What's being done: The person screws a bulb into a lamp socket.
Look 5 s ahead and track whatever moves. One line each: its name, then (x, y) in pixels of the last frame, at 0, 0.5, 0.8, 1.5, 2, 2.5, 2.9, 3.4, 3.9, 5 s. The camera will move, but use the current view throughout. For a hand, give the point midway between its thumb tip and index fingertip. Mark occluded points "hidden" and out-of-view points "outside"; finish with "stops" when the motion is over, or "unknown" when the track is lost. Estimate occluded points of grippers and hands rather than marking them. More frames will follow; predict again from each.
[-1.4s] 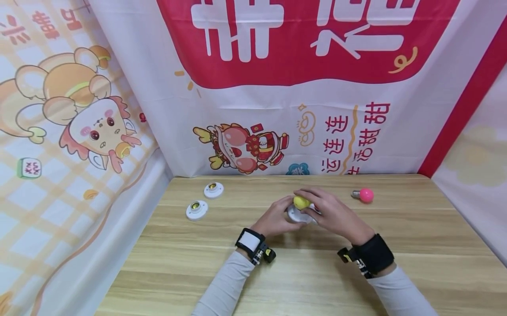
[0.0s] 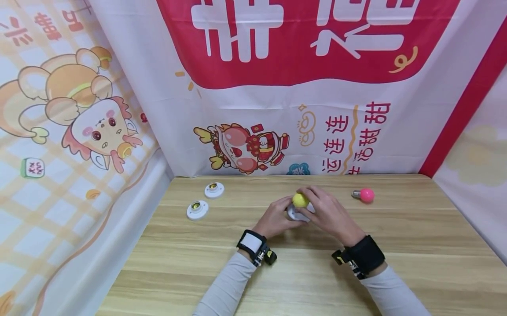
left hand: (301, 209) (298, 210) (294, 210) (290, 210) (288, 211) (288, 211) (287, 212) (288, 211) (282, 208) (248, 192)

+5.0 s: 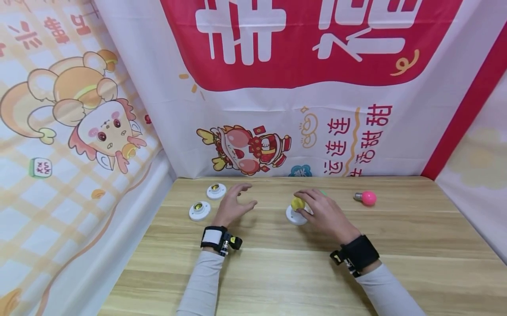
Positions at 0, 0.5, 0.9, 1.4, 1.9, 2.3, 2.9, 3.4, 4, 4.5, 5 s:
white round lamp socket: (200, 210) (200, 210) (200, 210) (200, 210) (204, 208) (203, 208) (204, 207) (204, 208) (206, 207) (212, 206) (217, 205)
left hand: (250, 193) (237, 192) (226, 194) (214, 197) (207, 201) (203, 204) (202, 208) (202, 208) (205, 207) (212, 205) (216, 202)

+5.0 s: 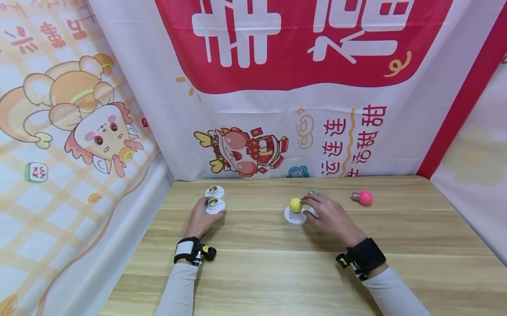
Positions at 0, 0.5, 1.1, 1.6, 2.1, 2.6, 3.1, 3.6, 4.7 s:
white round lamp socket: (215, 206) (221, 202) (236, 200) (247, 200) (257, 202) (269, 205) (281, 210) (289, 214) (292, 220)
left hand: (214, 204) (221, 200) (237, 200) (247, 199) (259, 202) (270, 205) (282, 211) (290, 215) (292, 220)
right hand: (298, 208) (297, 207) (297, 208) (298, 207) (298, 207) (299, 209) (303, 208) (306, 206) (318, 199)

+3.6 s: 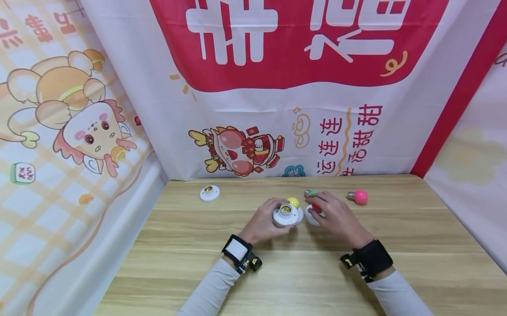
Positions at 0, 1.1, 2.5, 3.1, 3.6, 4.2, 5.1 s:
white round lamp socket: (285, 214) (288, 220) (291, 223) stops
left hand: (286, 215) (288, 220) (292, 223) stops
right hand: (303, 206) (315, 198) (344, 197) (352, 195) stops

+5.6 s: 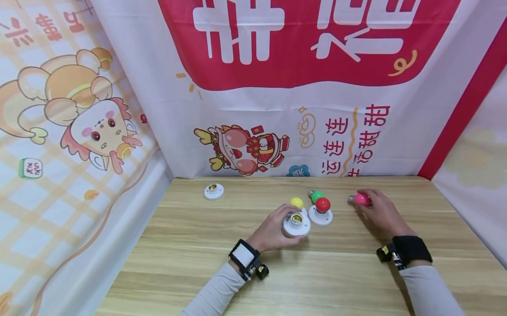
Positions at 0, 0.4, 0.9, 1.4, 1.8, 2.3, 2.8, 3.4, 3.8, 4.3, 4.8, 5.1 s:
pink light bulb: (360, 199) (358, 199) (354, 197) (350, 196) (345, 195) (341, 195) (336, 197) (331, 200) (327, 201) (320, 204) (313, 210) (307, 214)
right hand: (353, 198) (350, 198) (349, 196) (344, 194) (339, 194) (333, 194) (328, 196) (322, 199) (320, 200) (312, 205) (306, 211) (301, 215)

